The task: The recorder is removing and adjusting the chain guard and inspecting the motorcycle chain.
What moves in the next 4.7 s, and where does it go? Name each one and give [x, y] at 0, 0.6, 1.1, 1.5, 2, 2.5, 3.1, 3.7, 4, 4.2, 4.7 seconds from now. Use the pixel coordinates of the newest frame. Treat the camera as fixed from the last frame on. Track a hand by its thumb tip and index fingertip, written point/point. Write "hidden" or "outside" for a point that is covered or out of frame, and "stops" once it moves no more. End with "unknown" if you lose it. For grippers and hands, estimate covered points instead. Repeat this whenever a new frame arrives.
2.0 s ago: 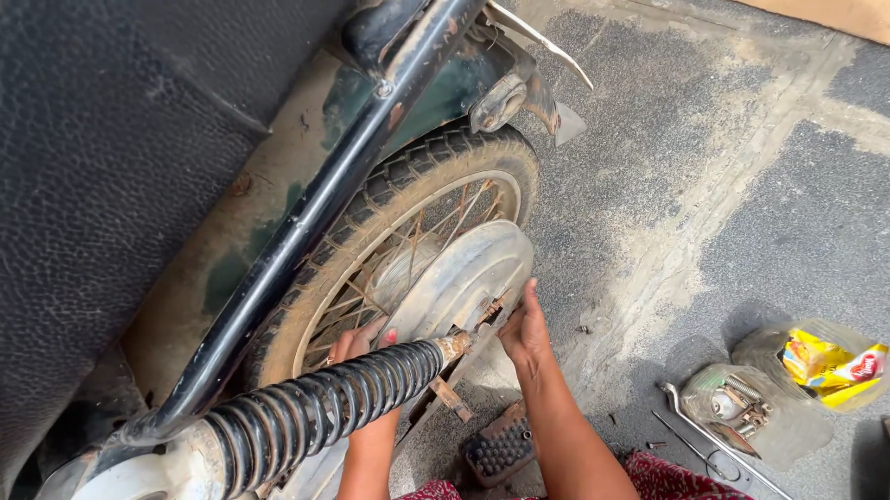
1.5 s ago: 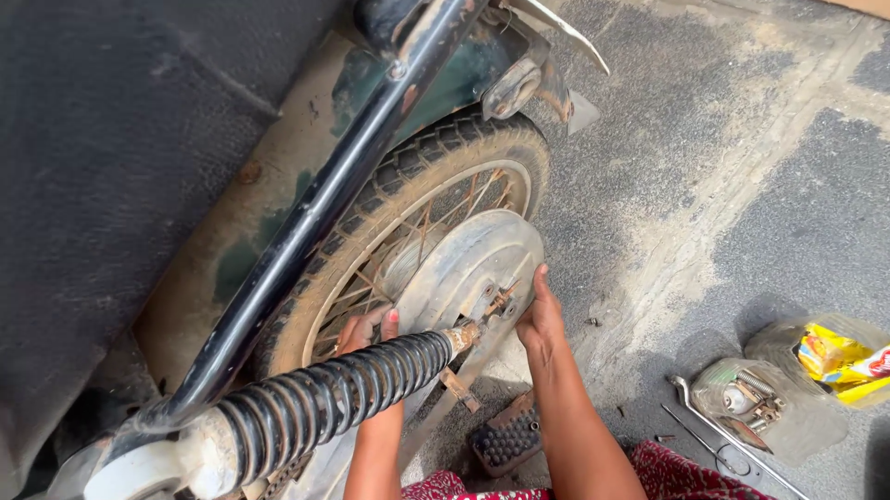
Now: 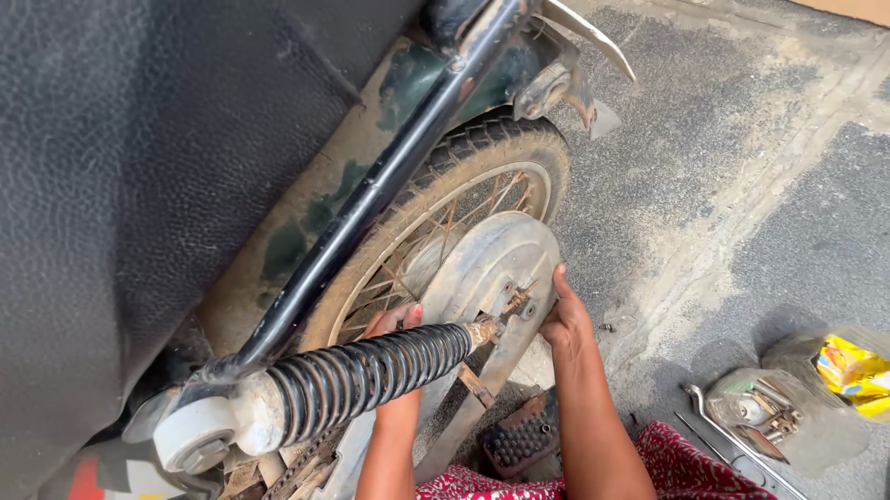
grey metal chain guard: [476, 285] [468, 289] [464, 291] [457, 289] [448, 288] [439, 288] [435, 282] [437, 275] stops
left hand: [420, 305]/[414, 306] [418, 311]/[409, 309] [406, 368]/[394, 337] [415, 368]/[396, 334] [404, 350]/[387, 314] [397, 348]/[379, 307] [391, 353]/[375, 305] [391, 345]/[377, 295] [396, 345]/[376, 294] [392, 347]/[374, 296] [384, 346]/[380, 333]
right hand: [561, 266]/[536, 268] [554, 298]/[516, 301] [542, 312]/[512, 309] [535, 307]/[504, 310] [530, 313]/[499, 310] [508, 335]/[494, 349] [447, 355]/[441, 350] [445, 338]/[444, 350] [446, 338]/[442, 347] stops

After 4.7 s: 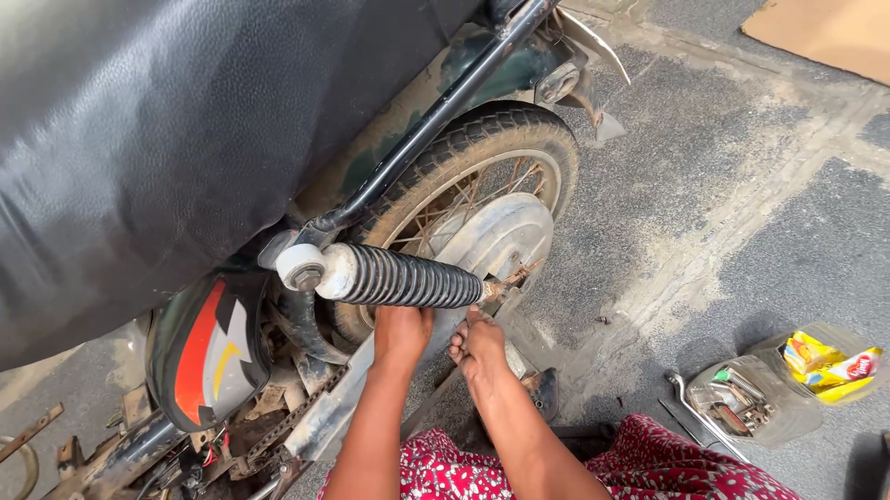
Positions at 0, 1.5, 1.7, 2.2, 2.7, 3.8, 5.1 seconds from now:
grey metal chain guard: [477, 246] [474, 249] [480, 251] [479, 250] [474, 252] [454, 264] [507, 227]
left hand: [427, 301]/[424, 290] [411, 309]/[406, 298] [412, 312]/[404, 292] [409, 311]/[402, 291] [410, 309]/[404, 296] [407, 310]/[400, 276] [403, 308]/[395, 282]
right hand: [473, 305]/[466, 315] [450, 318]/[447, 321] [447, 319]/[444, 323] [439, 311]/[434, 313] [431, 323]/[462, 305] [549, 286]/[550, 292] [551, 215]/[547, 182]

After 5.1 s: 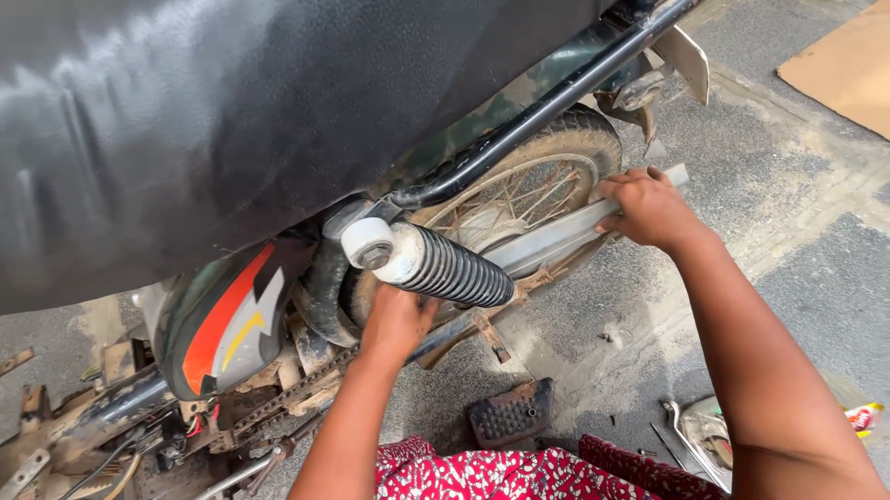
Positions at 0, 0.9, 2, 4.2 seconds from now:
grey metal chain guard: [559, 236] [595, 233] [571, 246] outside
left hand: [438, 298]/[434, 269] [432, 301]/[429, 275] [455, 300]/[450, 252] [372, 364]/[374, 339]
right hand: [600, 233]/[600, 198] [666, 219]/[678, 192] [576, 253]/[580, 212] outside

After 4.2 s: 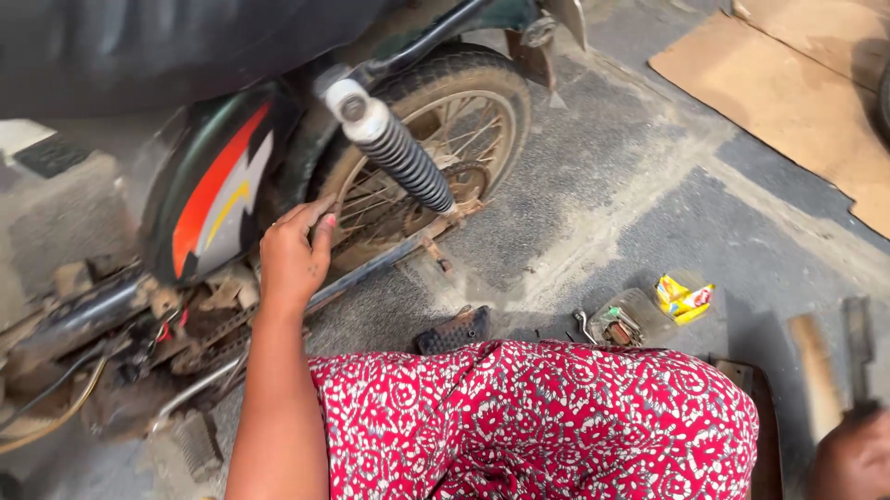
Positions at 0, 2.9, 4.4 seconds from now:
left hand: [330, 215]/[331, 197] [136, 449]/[198, 461] unknown
right hand: [856, 433]/[858, 438] [566, 223]/[568, 222] [432, 180]/[438, 161]

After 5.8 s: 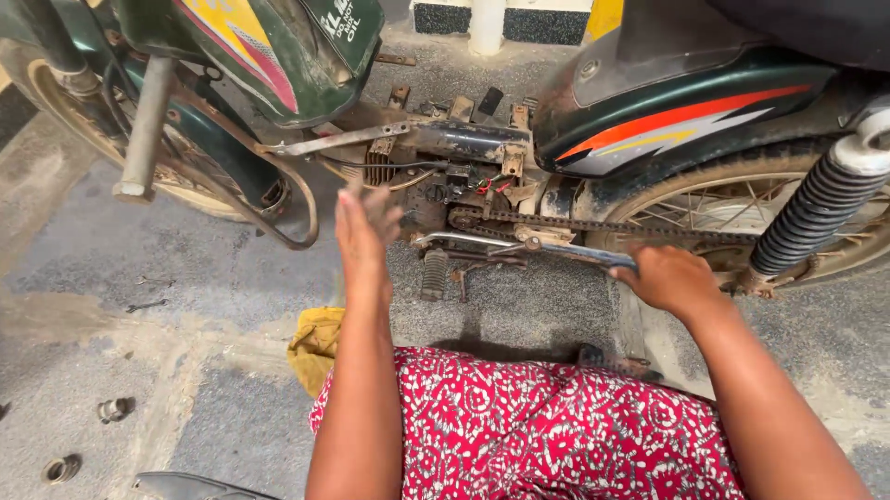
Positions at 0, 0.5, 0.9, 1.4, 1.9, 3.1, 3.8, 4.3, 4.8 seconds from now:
left hand: [340, 188]/[357, 171] [386, 197]/[396, 183] [378, 204]/[389, 192] [392, 198]/[405, 187] [397, 196]/[408, 185] [403, 197]/[413, 191] [421, 206]/[423, 201] [436, 213]/[430, 203] [439, 215]/[433, 206]
right hand: [611, 272]/[627, 254] [616, 266]/[634, 241] [625, 245]/[639, 237] [619, 260]/[641, 243] [635, 271]/[639, 229] [616, 278]/[636, 229] [610, 277]/[636, 227] stops

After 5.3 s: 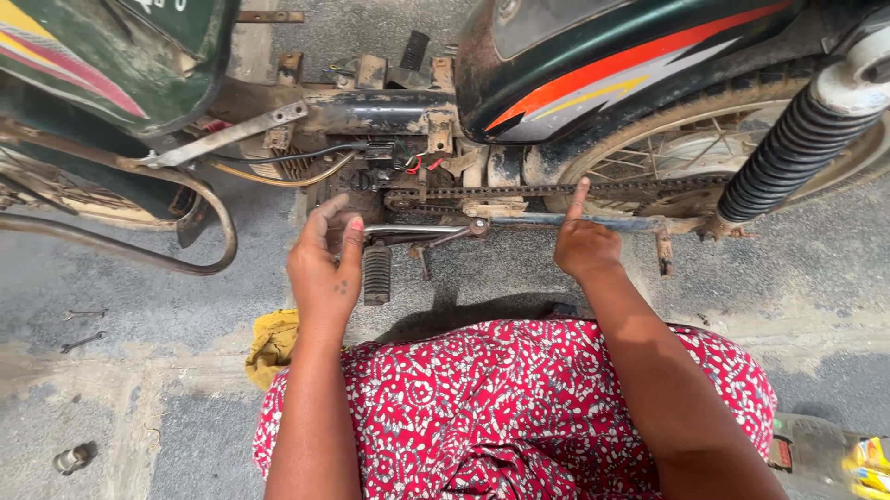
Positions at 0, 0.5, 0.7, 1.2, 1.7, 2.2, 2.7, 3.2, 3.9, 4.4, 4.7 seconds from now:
left hand: [357, 220]/[343, 202] [344, 218]/[319, 191] [346, 219]/[321, 192] [351, 220]/[324, 193] [349, 221]/[325, 196] [349, 221]/[326, 197] [348, 220]/[326, 197] [348, 221]/[326, 199] [347, 220]/[325, 197] [353, 217]/[334, 192] [365, 216]/[345, 193]

